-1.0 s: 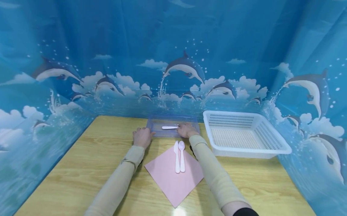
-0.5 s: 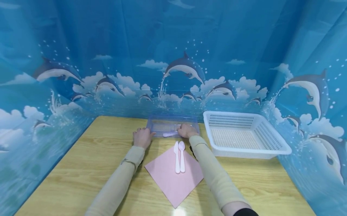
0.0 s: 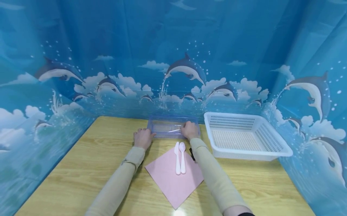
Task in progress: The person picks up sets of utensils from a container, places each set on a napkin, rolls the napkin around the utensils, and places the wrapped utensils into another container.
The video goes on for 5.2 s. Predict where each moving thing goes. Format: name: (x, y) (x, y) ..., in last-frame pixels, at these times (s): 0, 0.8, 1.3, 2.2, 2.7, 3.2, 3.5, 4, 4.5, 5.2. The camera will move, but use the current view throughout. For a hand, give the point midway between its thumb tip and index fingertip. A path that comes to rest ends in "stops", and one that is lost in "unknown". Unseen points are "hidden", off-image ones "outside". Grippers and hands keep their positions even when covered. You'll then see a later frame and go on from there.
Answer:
white plastic fork: (175, 131) (176, 127) (176, 132) (174, 135) (176, 133) (175, 138) (174, 145) (173, 155) stops
left hand: (152, 134) (152, 134) (152, 131) (154, 135) (158, 150) (158, 166) (156, 171) stops
right hand: (183, 129) (180, 116) (176, 119) (172, 126) (175, 123) (173, 127) (171, 132) (169, 141) (172, 141) (173, 144)

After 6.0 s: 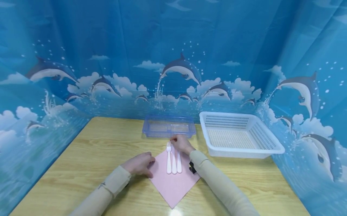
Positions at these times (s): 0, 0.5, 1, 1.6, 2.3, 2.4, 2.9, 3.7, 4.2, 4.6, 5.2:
pink napkin: (172, 176) (172, 176) (172, 176) (172, 176) (173, 174) (173, 174) (173, 165) (173, 164) (173, 164) (173, 164) (177, 165)
left hand: (153, 172) (155, 171) (162, 178) (160, 186) (159, 175) (159, 174) (161, 167) (165, 161) (166, 160) (167, 159) (175, 161)
right hand: (170, 142) (172, 144) (176, 154) (183, 170) (185, 181) (185, 182) (186, 170) (183, 163) (181, 161) stops

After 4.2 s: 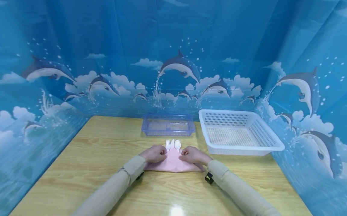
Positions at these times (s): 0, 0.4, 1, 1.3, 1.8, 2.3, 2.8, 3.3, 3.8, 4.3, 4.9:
left hand: (166, 158) (166, 157) (174, 159) (172, 160) (172, 160) (166, 163) unknown
right hand: (180, 159) (180, 158) (180, 158) (179, 155) (172, 155) (170, 154) stops

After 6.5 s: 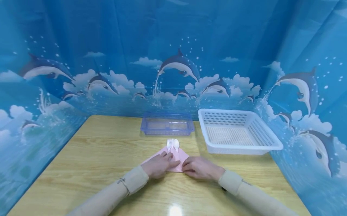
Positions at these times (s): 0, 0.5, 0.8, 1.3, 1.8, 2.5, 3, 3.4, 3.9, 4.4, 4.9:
pink napkin: (177, 163) (177, 163) (178, 163) (177, 164) (177, 163) (176, 164) (176, 164) (174, 163) (172, 162) (171, 164) (170, 164)
right hand: (183, 173) (192, 175) (196, 172) (190, 168) (183, 164) (182, 162) (180, 158) (175, 157) (174, 152) (172, 158) (167, 156)

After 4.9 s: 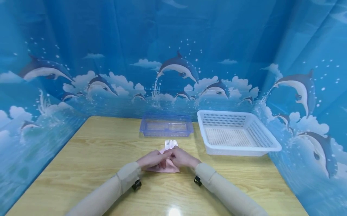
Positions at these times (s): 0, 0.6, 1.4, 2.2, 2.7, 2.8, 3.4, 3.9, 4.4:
pink napkin: (169, 166) (168, 164) (167, 162) (168, 164) (166, 163) (166, 164) (167, 164) (164, 163) (161, 162)
left hand: (167, 162) (161, 169) (160, 168) (165, 167) (162, 169) (162, 170) (161, 170) (161, 170) (157, 169)
right hand: (166, 157) (164, 156) (163, 162) (163, 163) (164, 163) (164, 165) (166, 169) (162, 167) (162, 169)

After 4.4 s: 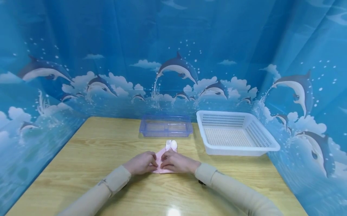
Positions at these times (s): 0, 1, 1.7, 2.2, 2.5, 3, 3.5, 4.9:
white plastic fork: (168, 145) (168, 145) (168, 145) (168, 145) (168, 145) (169, 146) (168, 146) (162, 132)
pink napkin: (161, 163) (161, 162) (166, 165) (170, 165) (172, 164) (172, 160) (171, 162) (167, 152)
white plastic knife: (171, 144) (171, 144) (171, 144) (171, 144) (171, 144) (171, 145) (171, 145) (164, 131)
white plastic spoon: (174, 145) (174, 145) (174, 145) (174, 145) (174, 145) (174, 145) (174, 145) (167, 132)
left hand: (157, 169) (154, 165) (164, 164) (168, 165) (169, 168) (170, 172) (166, 161) (170, 152)
right hand: (161, 169) (162, 168) (163, 165) (169, 162) (172, 163) (173, 163) (175, 166) (173, 156)

